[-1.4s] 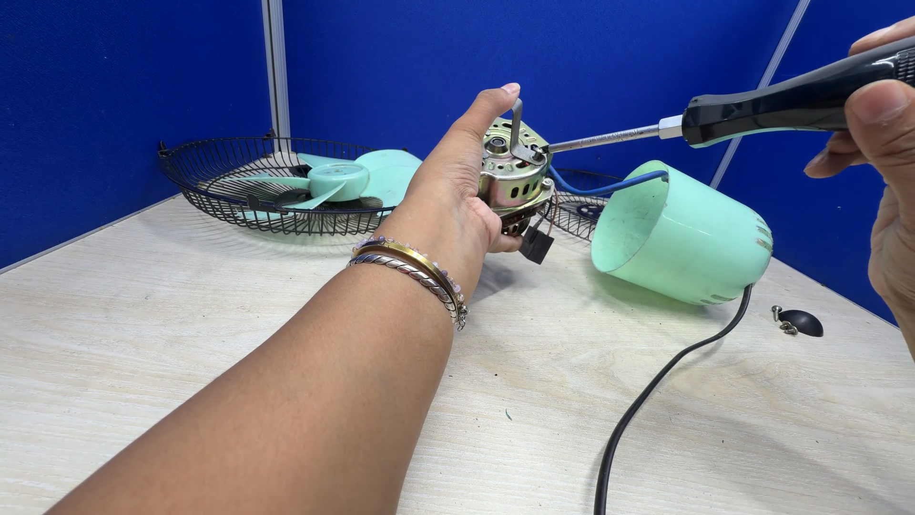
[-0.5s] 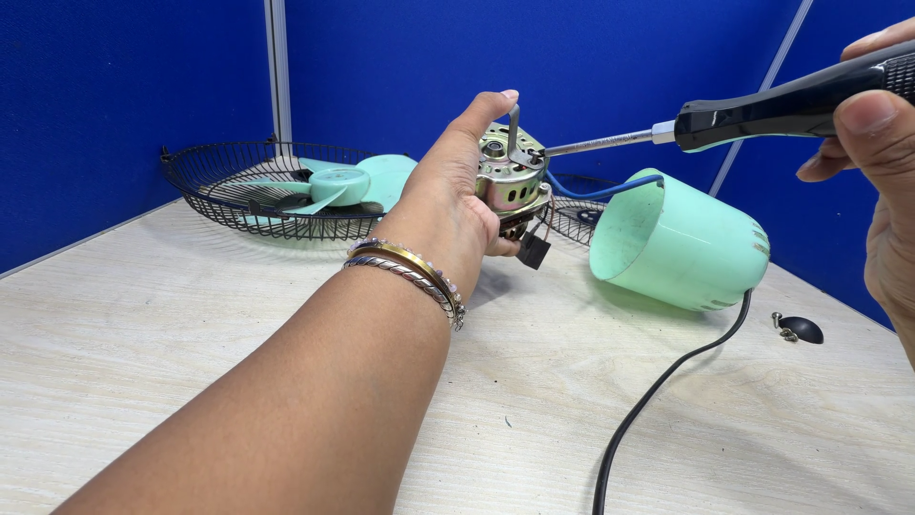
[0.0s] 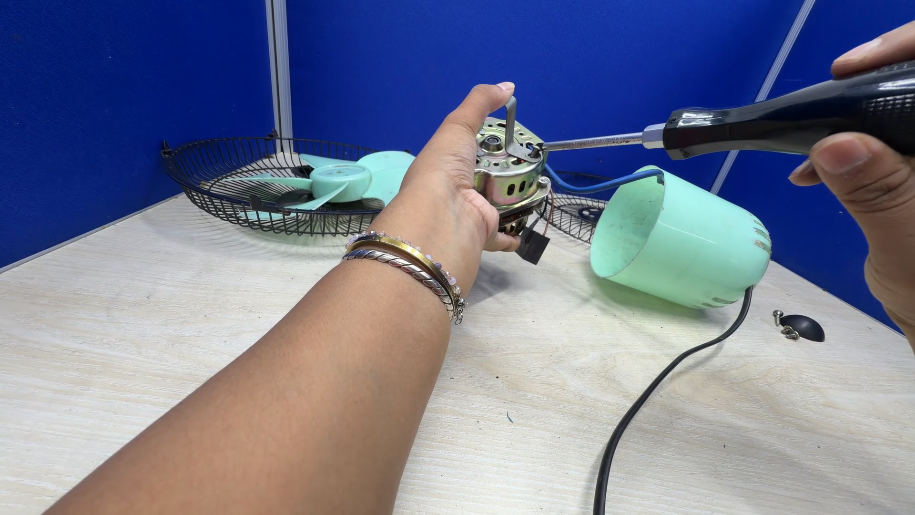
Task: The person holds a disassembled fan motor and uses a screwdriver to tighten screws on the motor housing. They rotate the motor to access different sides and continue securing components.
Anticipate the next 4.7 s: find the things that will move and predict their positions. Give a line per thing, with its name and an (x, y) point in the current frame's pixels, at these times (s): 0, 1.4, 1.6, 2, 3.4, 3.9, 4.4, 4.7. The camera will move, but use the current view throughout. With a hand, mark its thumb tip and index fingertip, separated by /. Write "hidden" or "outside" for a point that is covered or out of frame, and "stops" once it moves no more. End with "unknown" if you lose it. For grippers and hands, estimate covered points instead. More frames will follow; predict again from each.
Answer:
black-handled screwdriver: (755, 126) (750, 148) (749, 145) (756, 137) (770, 123) stops
small metal screw: (536, 149) (534, 146) (529, 128) (539, 139) (549, 139) (547, 150) stops
left hand: (515, 84)/(479, 149) (514, 83)/(478, 154) (514, 82)/(482, 152) (511, 84)/(478, 154) (531, 93)/(496, 156) stops
right hand: (811, 139)/(828, 94) (778, 203)/(836, 110) (777, 195)/(817, 114) (810, 165)/(840, 111) (891, 141)/(869, 131) (896, 133)/(863, 138) (906, 143)/(871, 144) (901, 144)/(861, 162)

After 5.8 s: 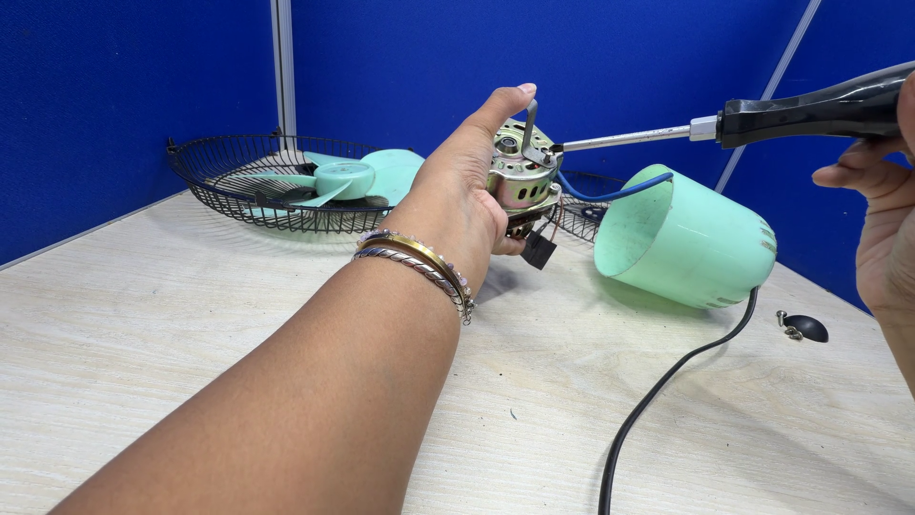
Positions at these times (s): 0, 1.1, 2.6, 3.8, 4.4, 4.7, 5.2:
metal fan motor: (523, 179) (518, 177) (503, 169) (515, 172) (526, 175) (520, 173) (501, 154)
black-handled screwdriver: (779, 119) (758, 144) (686, 216) (679, 209) (695, 228) (735, 239) (611, 309)
small metal screw: (555, 149) (547, 148) (524, 130) (544, 90) (574, 86) hidden hidden
left hand: (535, 87)/(499, 155) (529, 83)/(491, 149) (501, 60)/(477, 141) (517, 72)/(485, 149) (529, 83)/(491, 160) (523, 74)/(492, 145) (497, 52)/(487, 113)
right hand: (895, 142)/(856, 159) (827, 165)/(840, 122) (760, 306)/(739, 290) (655, 233)/(644, 188) (646, 179)/(615, 185) (642, 253)/(640, 250) (586, 327)/(540, 304)

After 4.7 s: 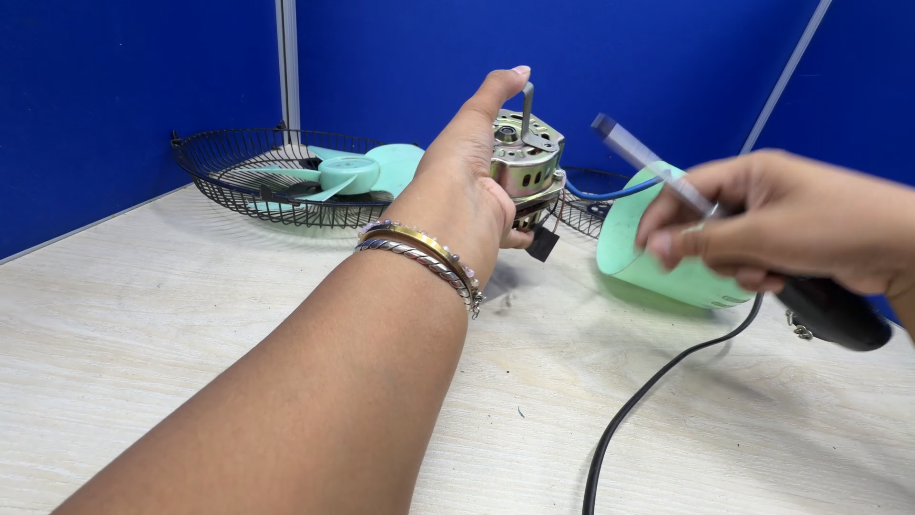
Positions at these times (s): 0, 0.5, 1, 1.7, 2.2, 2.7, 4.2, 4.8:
metal fan motor: (525, 169) (505, 149) (481, 119) (508, 141) (503, 139) (533, 181) (532, 191) (531, 189)
black-handled screwdriver: (743, 236) (617, 306) (564, 293) stops
mint green motor cover: (676, 243) (676, 243) (646, 219) (659, 220) (673, 210) (677, 239) (691, 229) (691, 229)
left hand: (529, 67)/(496, 140) (502, 45)/(491, 108) (456, 17)/(463, 74) (510, 51)/(492, 102) (507, 43)/(486, 97) (552, 98)/(540, 147) (577, 127)/(537, 178) (575, 124)/(543, 178)
right hand: (648, 249)/(646, 246) (590, 324)/(544, 301) (482, 280)/(467, 257) (495, 276)/(465, 266) (533, 257)/(514, 248) (600, 174)/(587, 172) (580, 209)/(576, 196) (575, 203)/(578, 190)

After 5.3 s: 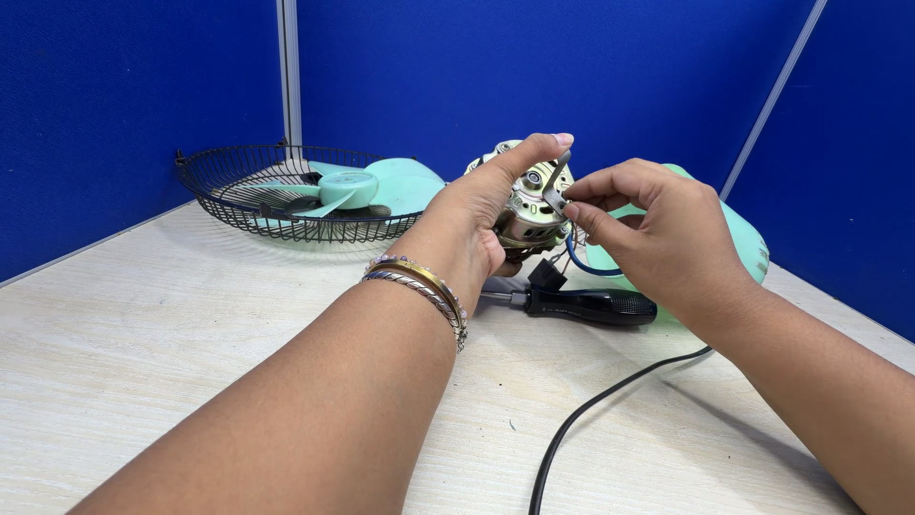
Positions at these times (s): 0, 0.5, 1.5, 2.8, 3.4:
small metal screw: (562, 203) (562, 211) (564, 211) (493, 426) hidden
left hand: (562, 139)/(529, 189) (567, 142)/(533, 194) (567, 141)/(531, 193) (561, 128)/(545, 165) (545, 125)/(527, 154)
right hand: (568, 213)/(567, 200) (567, 215)/(577, 209) (568, 218)/(570, 211) (526, 424)/(469, 326) (547, 491)/(463, 474)

